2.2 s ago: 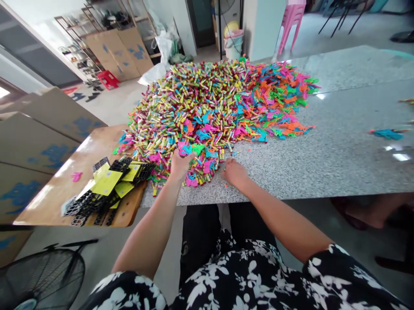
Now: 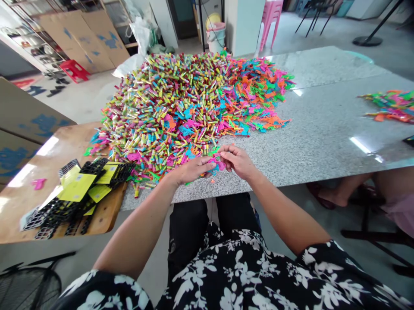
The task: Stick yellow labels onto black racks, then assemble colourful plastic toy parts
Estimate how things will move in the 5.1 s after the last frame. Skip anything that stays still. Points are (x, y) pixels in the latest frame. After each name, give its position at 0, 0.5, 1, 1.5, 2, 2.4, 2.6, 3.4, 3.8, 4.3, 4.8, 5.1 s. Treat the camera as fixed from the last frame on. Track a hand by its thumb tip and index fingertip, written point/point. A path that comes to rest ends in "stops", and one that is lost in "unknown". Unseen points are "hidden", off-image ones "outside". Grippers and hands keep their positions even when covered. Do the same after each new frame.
pink plastic toy gun: (214, 164) (219, 174) (283, 113) (283, 113) (283, 113) (283, 113) (283, 113) (283, 113) (283, 113) hidden hidden hidden
green plastic toy gun: hidden hidden hidden (192, 163) (190, 168) (196, 165) (197, 165) (203, 165) (294, 124) (295, 112) stops
blue plastic toy gun: hidden hidden hidden hidden hidden hidden hidden hidden (188, 152) (185, 146) (167, 146) (175, 147)
right hand: (221, 153)/(219, 153) (222, 167)/(219, 166) (234, 149)/(233, 149) (197, 165)/(200, 171) (201, 159)/(202, 162) (206, 160)/(208, 158) (206, 161)/(208, 159) (213, 170)/(216, 168) (262, 141)/(262, 140) (201, 162)/(207, 160) (214, 159)/(215, 160) (211, 166)/(211, 168)

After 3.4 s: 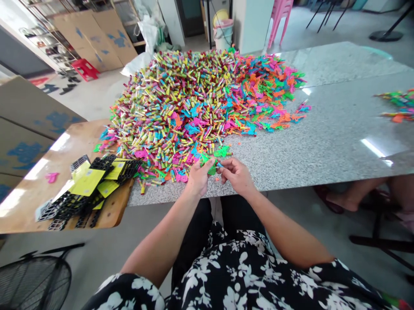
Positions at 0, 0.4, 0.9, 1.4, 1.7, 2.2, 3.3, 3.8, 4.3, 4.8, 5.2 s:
green plastic toy gun: (209, 164) (305, 124) (306, 111) stops
green plastic toy gun: (223, 152) (223, 152) (223, 152) (223, 152) (223, 152) (223, 152) (228, 150) (230, 153) (230, 155) (226, 155) (230, 157)
blue plastic toy gun: hidden (194, 150) (191, 145) (173, 143) (181, 145) (191, 146) (214, 144) (215, 146) (216, 146) (212, 148) (213, 151)
yellow foil toy dart: hidden hidden hidden hidden (218, 163) (225, 161) (235, 155) (239, 157) (239, 158) (233, 161) (237, 163)
left hand: (216, 159)/(216, 162) (204, 150)/(195, 145) (200, 151)/(191, 148) (183, 146)/(182, 148) (198, 170)/(194, 165) (196, 151)/(193, 155) (221, 145)/(222, 149) (226, 148)/(227, 152) (227, 147)/(226, 151) (222, 148)/(224, 152) (224, 149)/(229, 153)
right hand: (219, 169)/(222, 167) (270, 141)/(270, 140) (206, 161)/(212, 159) (219, 158)/(220, 159) (216, 165)/(216, 167) (224, 163)/(226, 164) (235, 156)/(234, 155) (240, 158)/(238, 157) (239, 158)/(239, 157) (233, 162)/(233, 161) (235, 165)/(235, 164)

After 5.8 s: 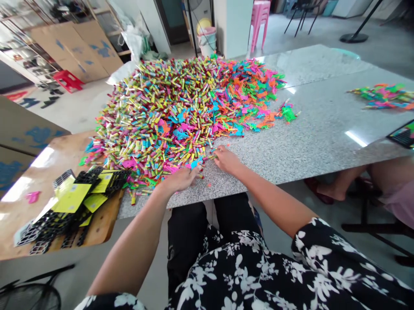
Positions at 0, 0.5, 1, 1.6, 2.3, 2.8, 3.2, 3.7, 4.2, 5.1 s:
blue plastic toy gun: (197, 163) (193, 167) (197, 170) (197, 168) (204, 175) (290, 120) stops
pink plastic toy gun: hidden hidden hidden hidden (185, 169) (185, 169) (186, 166) (185, 163) (191, 166) (198, 159)
yellow foil toy dart: (212, 157) (206, 157) (211, 159) (212, 163) (217, 167) hidden hidden hidden hidden hidden
yellow foil toy dart: hidden hidden hidden hidden hidden hidden (199, 172) (207, 163) (204, 163) (210, 163)
left hand: (203, 167)/(201, 183) (205, 168)/(195, 186) (207, 170)/(204, 164) (208, 168)/(205, 167) (218, 181)/(215, 182) (188, 173)/(175, 166) (194, 164)/(188, 165) (183, 147)/(191, 157) unknown
right hand: (215, 160)/(212, 158) (202, 158)/(206, 161) (211, 158)/(212, 161) (215, 162)/(213, 161) (216, 170)/(214, 171) (239, 149)/(236, 148) (201, 174)/(201, 173) (208, 165)/(211, 163) (204, 165)/(204, 163) (212, 165)/(210, 162)

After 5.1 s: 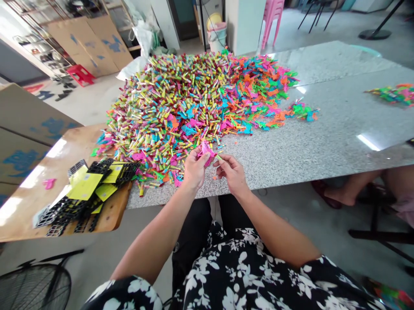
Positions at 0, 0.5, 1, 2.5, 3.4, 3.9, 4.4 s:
pink plastic toy gun: (208, 153) (206, 156) (305, 129) stops
pink plastic toy gun: hidden hidden (197, 160) (200, 165) (205, 171) (303, 126) (303, 126)
left hand: (210, 152)/(205, 149) (210, 154)/(206, 155) (203, 165)/(196, 158) (206, 166)/(202, 171) (212, 174)/(211, 176) (179, 181)/(174, 174) (180, 173)/(173, 176)
right hand: (220, 161)/(218, 157) (218, 162)/(217, 162) (214, 159)/(213, 160) (210, 162)/(208, 157) (208, 165)/(212, 168) (229, 155)/(227, 154) (200, 172)/(202, 172)

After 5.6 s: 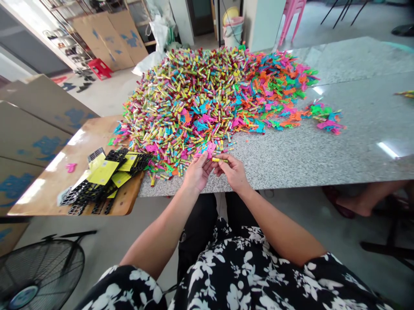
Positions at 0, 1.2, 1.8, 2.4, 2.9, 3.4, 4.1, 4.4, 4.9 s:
pink plastic toy gun: (210, 151) (222, 153) (330, 101) hidden hidden hidden hidden hidden hidden
blue plastic toy gun: hidden (201, 125) (201, 125) (206, 118) (209, 114) (210, 121) (220, 165) (224, 171) (226, 171)
pink plastic toy gun: hidden (206, 118) (206, 118) hidden hidden (205, 114) (217, 156) (226, 163) (228, 165)
yellow foil toy dart: (218, 160) (229, 161) hidden hidden hidden hidden hidden hidden hidden
foil toy dart: hidden hidden hidden hidden hidden (228, 158) (243, 154) (236, 156) (238, 159)
left hand: (208, 151)/(208, 155) (219, 154)/(219, 160) (203, 138)/(201, 135) (204, 129)/(206, 117) (212, 122)/(209, 115) (212, 121)/(208, 116) (227, 164)/(223, 157) (228, 172)/(228, 169) (230, 175)/(228, 173)
right hand: (218, 161)/(216, 158) (231, 161)/(229, 159) (295, 129)/(293, 126) (223, 154)/(222, 149) (226, 160)/(226, 159) (232, 161)/(231, 160) (238, 160)/(239, 159) (235, 161)/(229, 156) (238, 161)/(235, 160)

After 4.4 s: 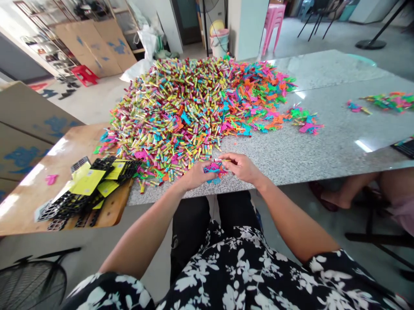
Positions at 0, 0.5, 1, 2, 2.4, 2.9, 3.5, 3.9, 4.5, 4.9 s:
blue plastic toy gun: (213, 175) (214, 174) (216, 179) (211, 174) (201, 165) (208, 166) (210, 165) (259, 146) (308, 136) (308, 136)
pink plastic toy gun: (214, 167) (216, 168) (218, 175) (219, 179) (217, 172) (217, 172) (217, 172) (217, 172) (201, 164) (194, 164)
foil toy dart: (224, 159) (226, 162) (224, 165) (230, 162) (229, 163) (221, 166) (220, 167) hidden hidden hidden
left hand: (217, 175)/(217, 173) (219, 178)/(218, 176) (216, 184)/(213, 183) (218, 179)/(221, 171) (208, 164)/(204, 154) (211, 158)/(211, 158) (212, 157)/(210, 157) (213, 164)/(209, 164) (207, 167)/(202, 170) (202, 165)/(198, 167)
right hand: (223, 164)/(218, 160) (226, 164)/(223, 164) (224, 169)/(221, 169) (227, 168)/(225, 169) (228, 162)/(228, 163) (223, 167)/(222, 167) (222, 170)/(221, 169) (264, 155)/(262, 156) (220, 162)/(218, 164) (218, 152)/(218, 150)

